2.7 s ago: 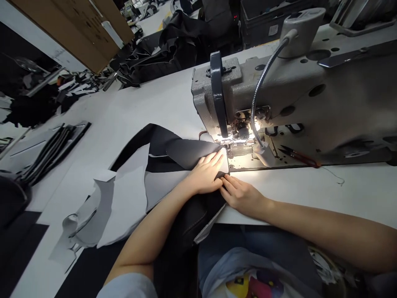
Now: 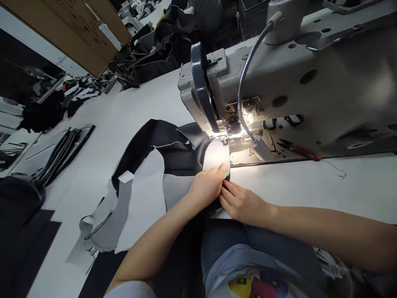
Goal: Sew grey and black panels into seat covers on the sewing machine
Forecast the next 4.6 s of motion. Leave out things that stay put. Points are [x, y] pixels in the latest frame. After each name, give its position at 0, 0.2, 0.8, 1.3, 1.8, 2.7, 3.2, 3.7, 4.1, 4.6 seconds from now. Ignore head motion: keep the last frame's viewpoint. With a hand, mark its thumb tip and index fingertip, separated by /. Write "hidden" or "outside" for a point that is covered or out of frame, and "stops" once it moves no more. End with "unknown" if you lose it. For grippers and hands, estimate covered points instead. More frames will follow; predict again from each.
grey and black seat cover panels: [169, 186] [168, 182] [172, 177] [167, 190] [167, 190] [165, 190] [155, 193] [162, 205] [168, 199] [170, 196]
left hand: [218, 178]/[224, 165] [219, 168]/[223, 159] [201, 142]/[195, 150] [201, 160]/[197, 169] [188, 191]/[198, 165] [180, 153]/[190, 145] [183, 171]/[191, 151] [199, 175]/[199, 177] [215, 184]/[220, 174] [223, 174]/[230, 166]
right hand: [225, 198]/[219, 193] [227, 192]/[220, 185] [228, 176]/[221, 166] [225, 180]/[220, 169] [210, 179]/[206, 171] [220, 197]/[201, 184] [226, 190]/[209, 180] [218, 194]/[208, 184] [221, 196]/[217, 187] [227, 187]/[221, 181]

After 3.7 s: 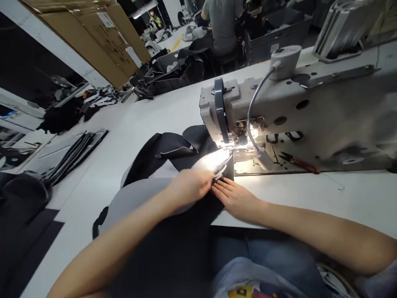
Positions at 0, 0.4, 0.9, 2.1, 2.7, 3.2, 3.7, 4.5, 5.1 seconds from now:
grey and black seat cover panels: [171, 207] [177, 201] [179, 199] [177, 195] [175, 194] [174, 192] [174, 192] [177, 200] [186, 204]
left hand: [206, 180]/[206, 183] [221, 190]/[225, 181] [228, 181]/[235, 174] [225, 163]/[230, 157] [225, 159]/[230, 159] [225, 159]/[229, 159] [228, 161]/[231, 161] [201, 168]/[199, 168] unknown
right hand: [222, 200]/[213, 190] [226, 201]/[222, 193] [232, 194]/[226, 188] [233, 179]/[226, 170] [235, 169]/[230, 161] [235, 168]/[230, 163] [235, 170]/[231, 170] [226, 262]/[222, 256] unknown

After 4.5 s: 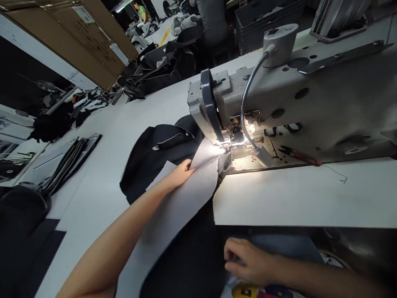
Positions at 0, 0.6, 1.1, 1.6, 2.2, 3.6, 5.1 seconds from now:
grey and black seat cover panels: [177, 203] [185, 207] [194, 211] [198, 211] [196, 214] [196, 211] [194, 207]

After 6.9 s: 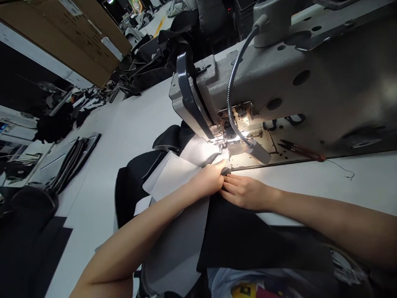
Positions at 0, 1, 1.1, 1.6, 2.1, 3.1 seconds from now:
grey and black seat cover panels: [192, 211] [203, 209] [200, 207] [198, 208] [200, 204] [200, 208]
left hand: [217, 176]/[225, 160] [217, 176]/[224, 161] [207, 179]/[221, 164] [219, 172]/[225, 157] [223, 169]/[225, 154] [215, 166]/[224, 153]
right hand: [227, 193]/[222, 190] [245, 186]/[228, 184] [245, 186]/[229, 186] [238, 185]/[230, 189] [247, 175]/[232, 180] [237, 176]/[227, 169]

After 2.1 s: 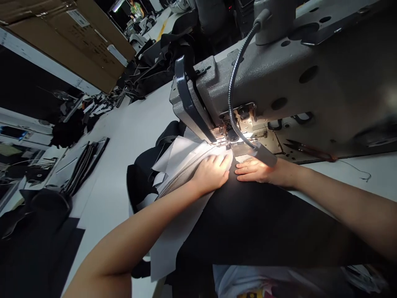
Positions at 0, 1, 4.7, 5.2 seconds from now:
left hand: [227, 171]/[229, 155] [218, 168]/[228, 154] unknown
right hand: [252, 177]/[237, 182] [241, 179]/[231, 171] unknown

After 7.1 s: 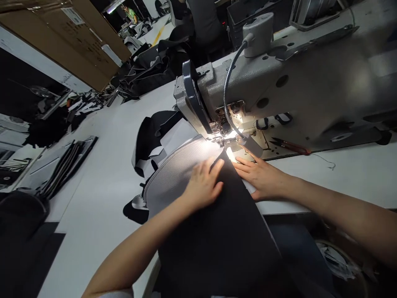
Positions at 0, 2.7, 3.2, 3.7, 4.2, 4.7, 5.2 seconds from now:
grey and black seat cover panels: [195, 190] [188, 185] [188, 181] stops
right hand: [243, 196]/[228, 173] [224, 212]/[208, 198] [233, 202]/[220, 196] [232, 194]/[220, 192] [235, 194]/[223, 191] [234, 192]/[224, 189] [233, 189]/[222, 185]

